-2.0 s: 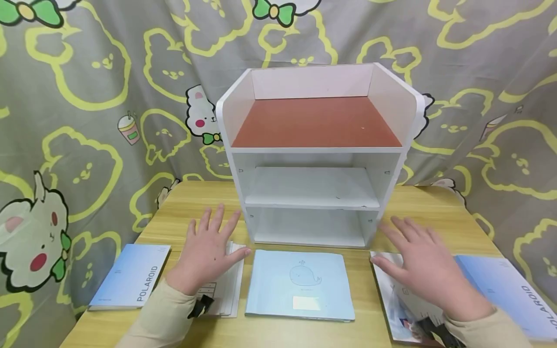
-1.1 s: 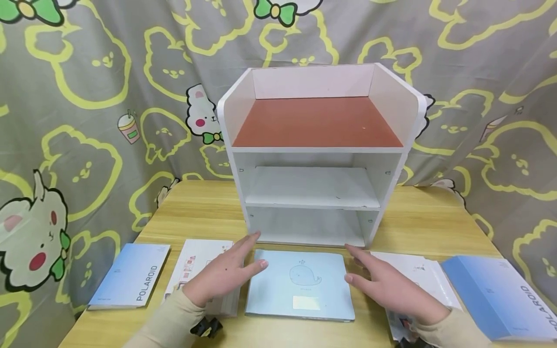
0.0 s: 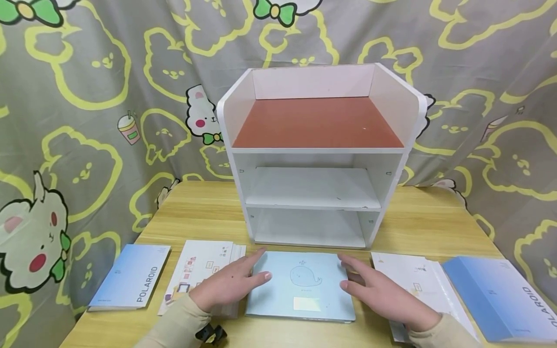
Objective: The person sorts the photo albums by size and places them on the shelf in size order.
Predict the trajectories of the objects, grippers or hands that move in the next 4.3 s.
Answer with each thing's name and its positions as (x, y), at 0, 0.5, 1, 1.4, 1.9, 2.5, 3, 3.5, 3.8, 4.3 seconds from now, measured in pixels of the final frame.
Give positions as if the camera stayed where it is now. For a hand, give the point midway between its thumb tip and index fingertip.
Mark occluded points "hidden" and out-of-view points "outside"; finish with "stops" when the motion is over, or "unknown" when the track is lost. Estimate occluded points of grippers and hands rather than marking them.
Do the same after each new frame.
large light blue whale album: (301, 285) (301, 282) (301, 279) (310, 273) (309, 265) (312, 242) (321, 221) (326, 193) (328, 175) (326, 148)
right hand: (341, 269) (342, 270) (347, 263) (362, 257) (356, 257) (364, 234) (390, 213) (408, 185) (406, 169) (393, 156)

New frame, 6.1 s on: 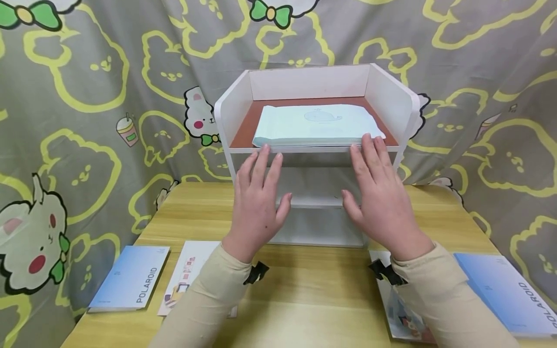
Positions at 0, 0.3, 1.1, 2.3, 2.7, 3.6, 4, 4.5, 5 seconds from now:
white album with living room illustration: (195, 272) (195, 272) (195, 272) (213, 277) (226, 278) (286, 283) (306, 284) (307, 283) (318, 282)
left hand: (285, 174) (283, 179) (250, 231) (210, 271) (224, 272) (276, 276) (294, 276) (279, 253) (292, 268)
right hand: (352, 170) (354, 176) (334, 243) (330, 278) unknown

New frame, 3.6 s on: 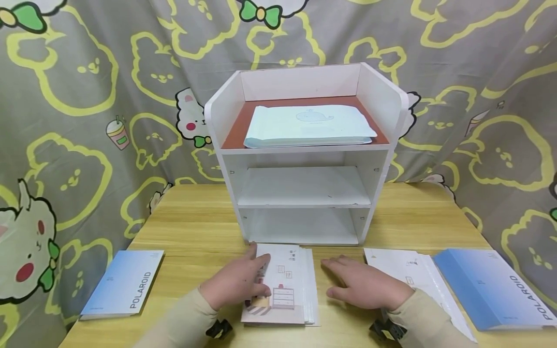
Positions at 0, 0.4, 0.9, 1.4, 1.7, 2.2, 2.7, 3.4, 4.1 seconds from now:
white album with living room illustration: (280, 283) (300, 284) (301, 283) (312, 282) (317, 280) (305, 268) (286, 248) (268, 204) (268, 201)
left hand: (271, 277) (288, 276) (273, 254) (287, 268) (299, 273) (288, 266) (263, 241) (238, 206) (245, 224)
right hand: (325, 278) (325, 279) (318, 278) (321, 268) (323, 264) (333, 259) (329, 260) (309, 218) (299, 226)

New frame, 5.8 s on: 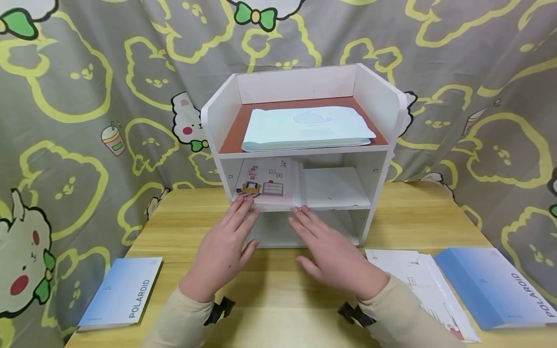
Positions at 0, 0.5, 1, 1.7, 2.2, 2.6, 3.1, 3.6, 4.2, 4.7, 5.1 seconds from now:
white album with tent illustration: (416, 293) (416, 293) (416, 293) (416, 293) (414, 300) (415, 305) (375, 307) (326, 310) (317, 302) (321, 287) (316, 287)
left hand: (257, 228) (258, 226) (269, 233) (292, 266) (294, 285) (295, 286) (294, 282) (292, 278) (288, 272) (299, 275) (302, 276)
right hand: (294, 240) (293, 239) (313, 254) (391, 266) (400, 281) (398, 282) (361, 284) (317, 284) (331, 261) (355, 250) (353, 257)

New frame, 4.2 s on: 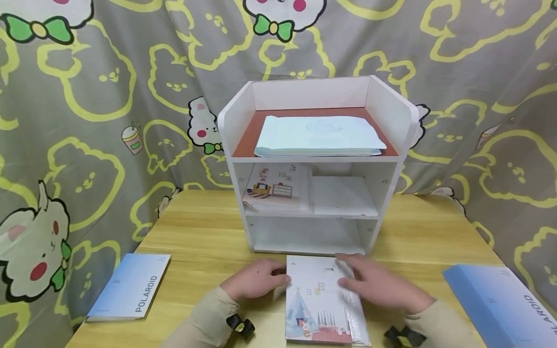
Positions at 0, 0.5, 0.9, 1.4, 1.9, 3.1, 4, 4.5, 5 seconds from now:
white album with tent illustration: (325, 299) (324, 290) (321, 288) (322, 270) (330, 228) (341, 199) (338, 188) stops
left hand: (293, 277) (303, 280) (307, 281) (305, 267) (310, 230) (316, 241) (316, 229) stops
right hand: (337, 269) (362, 259) (359, 266) (374, 252) (346, 262) (350, 240) (349, 235) stops

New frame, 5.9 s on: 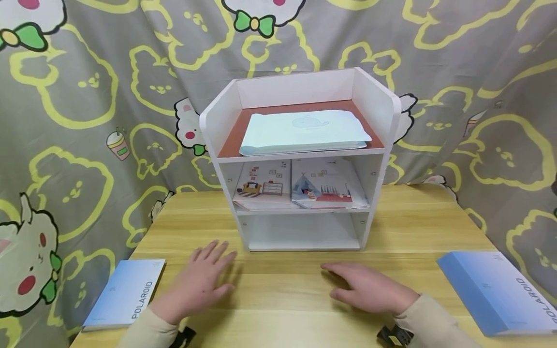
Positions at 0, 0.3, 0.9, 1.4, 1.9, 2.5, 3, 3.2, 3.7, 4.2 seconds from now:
small blue Polaroid album: (124, 293) (124, 293) (127, 293) (139, 290) (173, 285) (220, 284) (260, 287) (275, 286) (277, 284) (277, 281)
left hand: (234, 269) (188, 267) (153, 278) (162, 277) (190, 276) (231, 282) (273, 283) (286, 282) (275, 271) (269, 265)
right hand: (326, 280) (328, 277) (330, 277) (329, 277) (330, 277) (329, 277) (329, 277) (328, 280) (311, 302) (312, 301)

